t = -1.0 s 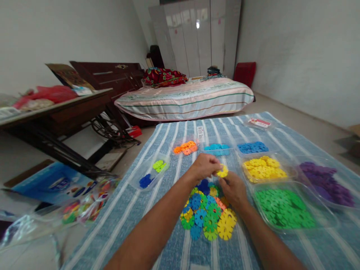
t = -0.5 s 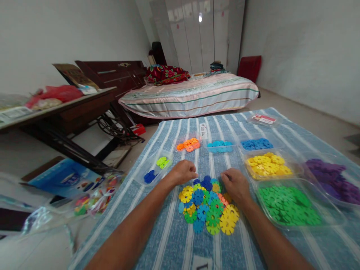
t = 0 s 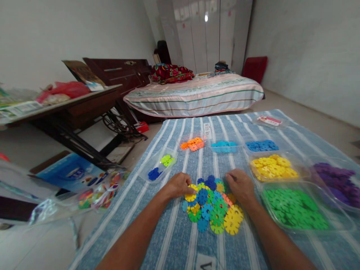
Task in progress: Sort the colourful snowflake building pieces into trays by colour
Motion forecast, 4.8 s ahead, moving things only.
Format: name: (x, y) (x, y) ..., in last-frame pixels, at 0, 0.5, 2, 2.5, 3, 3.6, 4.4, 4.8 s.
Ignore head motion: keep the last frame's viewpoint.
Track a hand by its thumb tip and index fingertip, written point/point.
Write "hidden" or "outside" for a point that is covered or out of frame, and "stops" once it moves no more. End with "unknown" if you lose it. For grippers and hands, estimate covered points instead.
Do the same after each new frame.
yellow snowflake piece: (192, 189) (189, 182) (220, 164) (220, 164) (218, 165) (216, 167) hidden hidden
left hand: (194, 193)/(190, 190) (192, 183)/(188, 180) unknown

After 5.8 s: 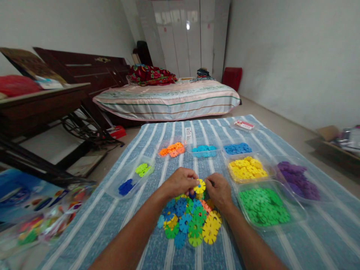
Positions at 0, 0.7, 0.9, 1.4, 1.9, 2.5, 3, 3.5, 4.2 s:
small yellow snowflake piece: hidden hidden hidden (171, 203) (170, 203) (174, 197) (214, 180) hidden hidden
left hand: (200, 184)/(199, 186) (176, 187)/(176, 190) (168, 196)/(167, 198) (172, 208)/(172, 205) (169, 209)/(170, 206) (174, 199)/(174, 202) (212, 179)/(215, 180) (229, 169)/(232, 169) (172, 201)/(172, 199)

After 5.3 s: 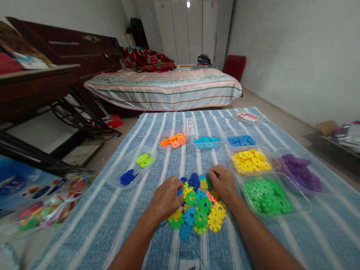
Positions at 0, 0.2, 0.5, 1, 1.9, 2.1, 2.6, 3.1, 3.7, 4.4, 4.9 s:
yellow snowflake piece: hidden hidden hidden hidden hidden hidden hidden (172, 209) (169, 209) (193, 197) hidden
left hand: (180, 196)/(182, 193) (183, 199)/(187, 195) (184, 201)/(185, 196) (190, 189)/(185, 193) (206, 163)/(205, 163) (184, 184)/(183, 184) (168, 223)/(171, 203) (168, 217)/(168, 203) (167, 217)/(170, 203) (191, 194)/(193, 198) (236, 157)/(242, 149)

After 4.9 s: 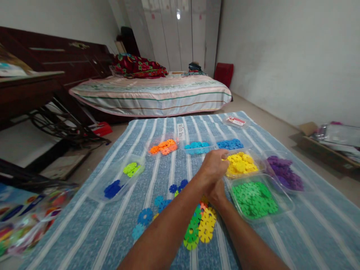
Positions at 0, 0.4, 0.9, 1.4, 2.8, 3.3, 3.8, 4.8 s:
small dark yellow snowflake piece: (166, 225) (166, 225) (166, 225) (166, 225) (167, 225) (165, 218) hidden hidden
left hand: (225, 163)/(230, 154) (178, 186)/(178, 187) (160, 228)/(159, 234) (163, 229)/(161, 220) (169, 231)/(167, 227) (171, 219)/(169, 219) (235, 158)/(230, 149) (158, 235)/(163, 235)

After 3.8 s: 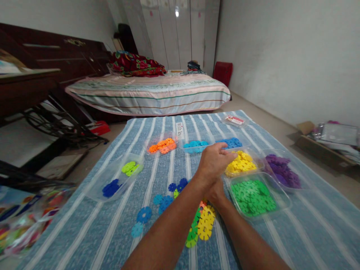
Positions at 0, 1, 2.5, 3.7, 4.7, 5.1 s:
green snowflake piece: (188, 214) (188, 214) hidden (194, 216) (212, 194) hidden
left hand: (233, 156)/(228, 147) (157, 234)/(161, 234) (216, 169)/(218, 164) (191, 228)/(193, 215) (209, 189)/(213, 192) (213, 194)/(215, 200)
right hand: (201, 175)/(197, 175) (201, 178)/(200, 183) (201, 175)/(198, 176) (200, 177)/(200, 182) unknown

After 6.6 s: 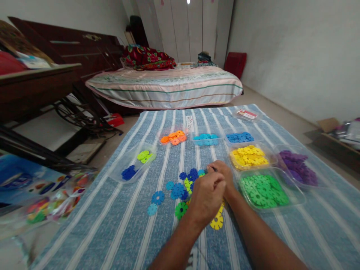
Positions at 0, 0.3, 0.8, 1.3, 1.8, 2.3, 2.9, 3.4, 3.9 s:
blue snowflake piece: hidden (193, 217) (193, 217) (193, 217) (195, 217) (196, 217) (195, 219) (224, 156) hidden
left hand: (222, 184)/(227, 187) (183, 198)/(184, 201) (181, 217)/(183, 206) (184, 207)/(183, 211) (214, 188)/(219, 186) (192, 216)/(193, 213) (193, 218)/(193, 223) (218, 158)/(220, 156) (202, 187)/(203, 191)

